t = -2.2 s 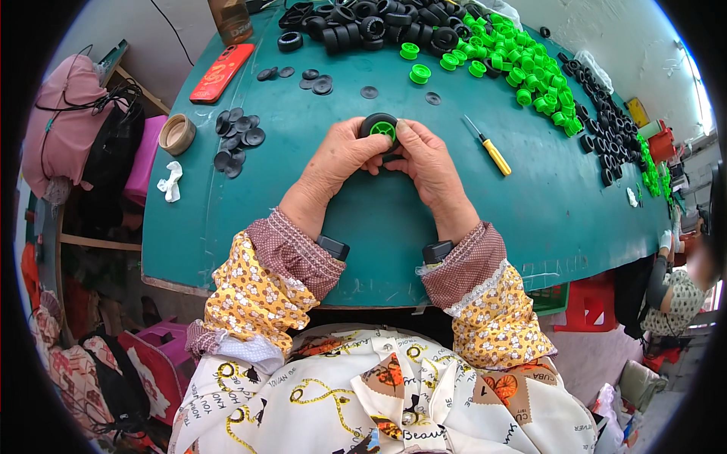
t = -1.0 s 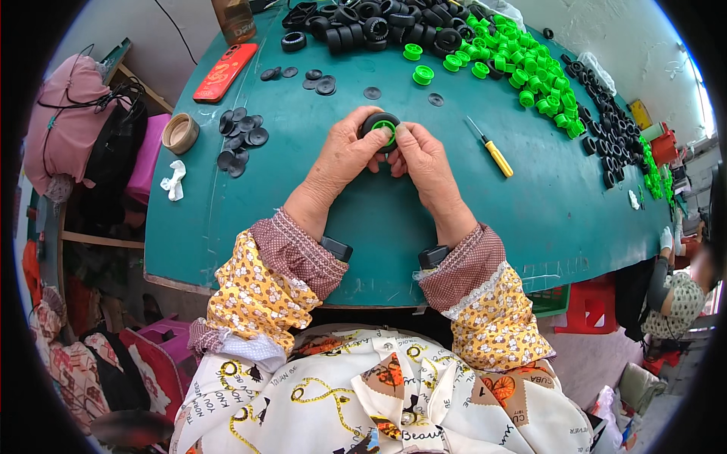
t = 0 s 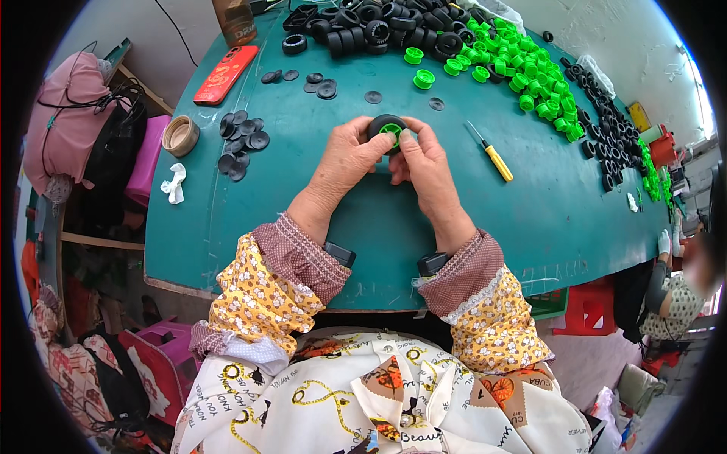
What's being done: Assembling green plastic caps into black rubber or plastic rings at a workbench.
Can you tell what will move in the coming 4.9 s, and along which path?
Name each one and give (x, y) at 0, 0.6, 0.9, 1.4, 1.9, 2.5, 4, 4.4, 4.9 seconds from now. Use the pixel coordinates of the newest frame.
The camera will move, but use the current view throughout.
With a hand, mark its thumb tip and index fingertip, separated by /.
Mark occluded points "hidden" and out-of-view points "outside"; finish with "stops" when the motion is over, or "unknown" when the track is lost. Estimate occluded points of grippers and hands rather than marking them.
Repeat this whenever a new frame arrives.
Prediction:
black toy wheel with green hub: (387, 134) (380, 137) (372, 140) (395, 147) (386, 152) (392, 145) (389, 151) (396, 147) (387, 158)
left hand: (393, 134)/(390, 129) (397, 136)/(392, 135) (388, 137)/(392, 140) (390, 132)/(401, 143) (372, 117)/(392, 127) (392, 135)/(401, 132) (397, 139)/(403, 135) (382, 124)/(398, 131) (378, 129)/(389, 134)
right hand: (404, 131)/(394, 126) (407, 129)/(387, 124) (391, 149)/(392, 118) (371, 165)/(390, 130) (367, 172)/(387, 133) (377, 160)/(404, 119) (373, 170)/(389, 124) (371, 162)/(394, 126) (364, 177)/(383, 134)

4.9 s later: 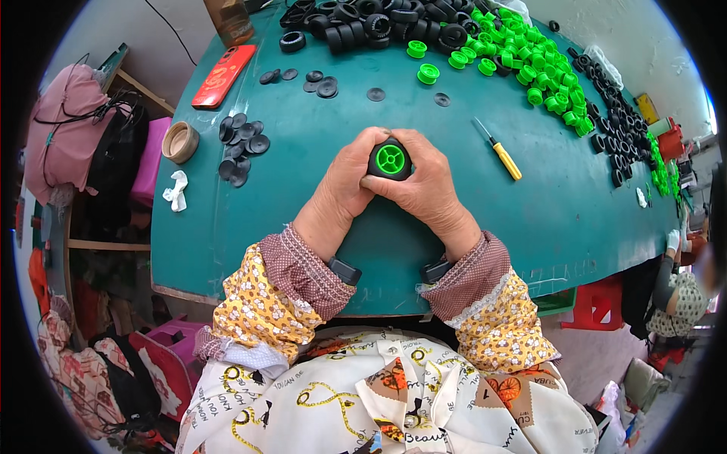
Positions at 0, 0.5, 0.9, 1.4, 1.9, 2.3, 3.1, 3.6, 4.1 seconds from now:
black toy wheel with green hub: (390, 160) (400, 150) (416, 138) (412, 147) (403, 150) (402, 151) (409, 149) (399, 153) (398, 156)
left hand: (380, 130)/(392, 134) (396, 134)/(411, 139) (401, 139)/(413, 140) (404, 148)/(414, 149) (403, 158)/(409, 154) (404, 153)/(412, 152) (405, 148)/(417, 154) (395, 158)/(403, 157) (391, 154)/(400, 150)
right hand: (367, 180)/(385, 135) (379, 169)/(404, 125) (387, 154)/(416, 118) (388, 166)/(406, 129) (379, 175)/(396, 130) (385, 176)/(398, 129) (389, 167)/(408, 134) (378, 179)/(392, 141) (375, 172)/(397, 138)

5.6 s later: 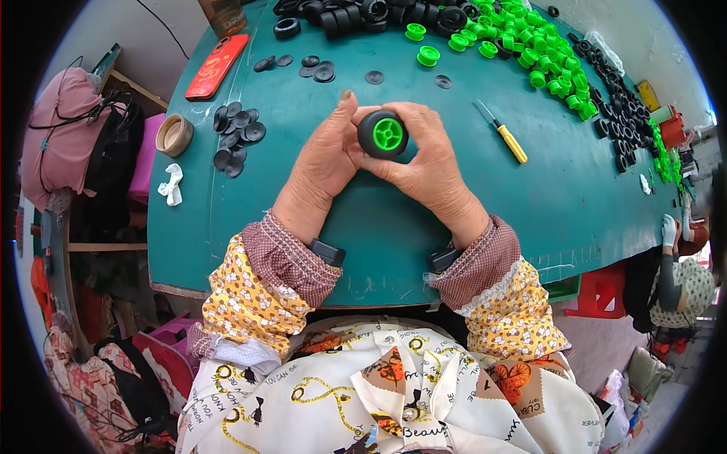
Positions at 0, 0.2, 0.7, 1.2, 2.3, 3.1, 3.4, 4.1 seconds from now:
black toy wheel with green hub: (384, 134) (377, 143) (372, 147) (397, 137) (419, 144) (402, 153) (405, 153) (576, 290)
left hand: (353, 92)/(389, 108) (361, 99)/(391, 114) (366, 108)/(385, 124) (379, 106)/(392, 118) (414, 164)/(411, 129) (405, 178)/(395, 121) (414, 178)/(398, 122) (404, 188)/(401, 139)
right hand: (367, 161)/(387, 108) (364, 169)/(379, 117) (361, 178)/(375, 117) (388, 160)/(403, 120) (429, 161)/(433, 137) (422, 176)/(418, 137) (419, 173)/(415, 137) (562, 298)/(581, 280)

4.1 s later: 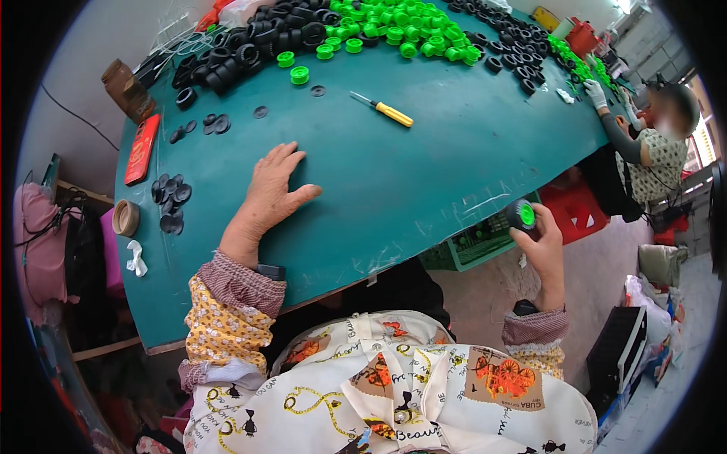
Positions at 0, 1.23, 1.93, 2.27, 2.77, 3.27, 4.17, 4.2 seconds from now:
black rubber tire ring: (215, 84) (215, 84) (215, 84) (217, 82) (239, 111) (257, 179) (260, 158) (261, 159)
green plastic hub cap: hidden (484, 68) (343, 153) (347, 146) (344, 148) (297, 160) (283, 140) (282, 143)
left hand: (316, 192)/(301, 154) (316, 188)/(306, 161) (266, 132)/(259, 114) (229, 94)/(214, 72) (248, 119)/(226, 103) (274, 187)/(259, 152) (248, 143)/(268, 139) (249, 143)/(270, 139)
right hand: (512, 229)/(524, 204) (483, 63)/(488, 58) (348, 156)/(354, 143) (346, 149)/(353, 139) (343, 152)/(350, 141) (305, 168)/(302, 139) (279, 151)/(285, 131) (279, 154)/(285, 133)

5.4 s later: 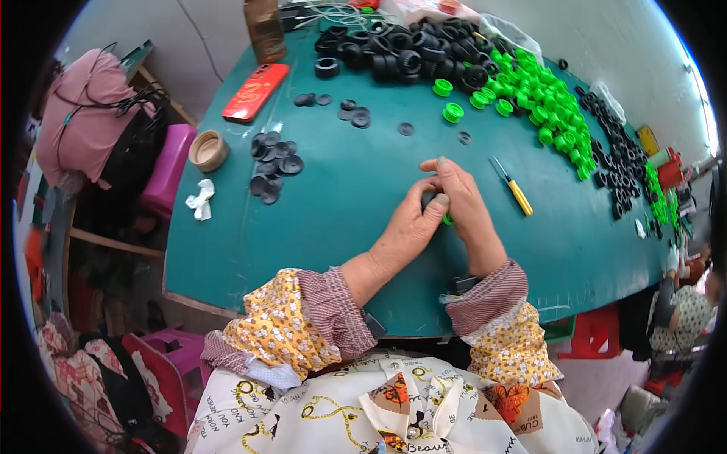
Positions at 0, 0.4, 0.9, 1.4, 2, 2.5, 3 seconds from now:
left hand: (450, 194)/(445, 180) (473, 204)/(456, 179) (472, 205)/(459, 182) (453, 185)/(450, 179) (455, 194)/(448, 171) (467, 208)/(449, 173) (466, 205)/(445, 175)
right hand: (447, 155)/(428, 166) (452, 161)/(436, 168) (461, 148)/(435, 171) (441, 137)/(420, 168) (453, 141)/(429, 162) (457, 143)/(429, 164) (448, 142)/(425, 166)

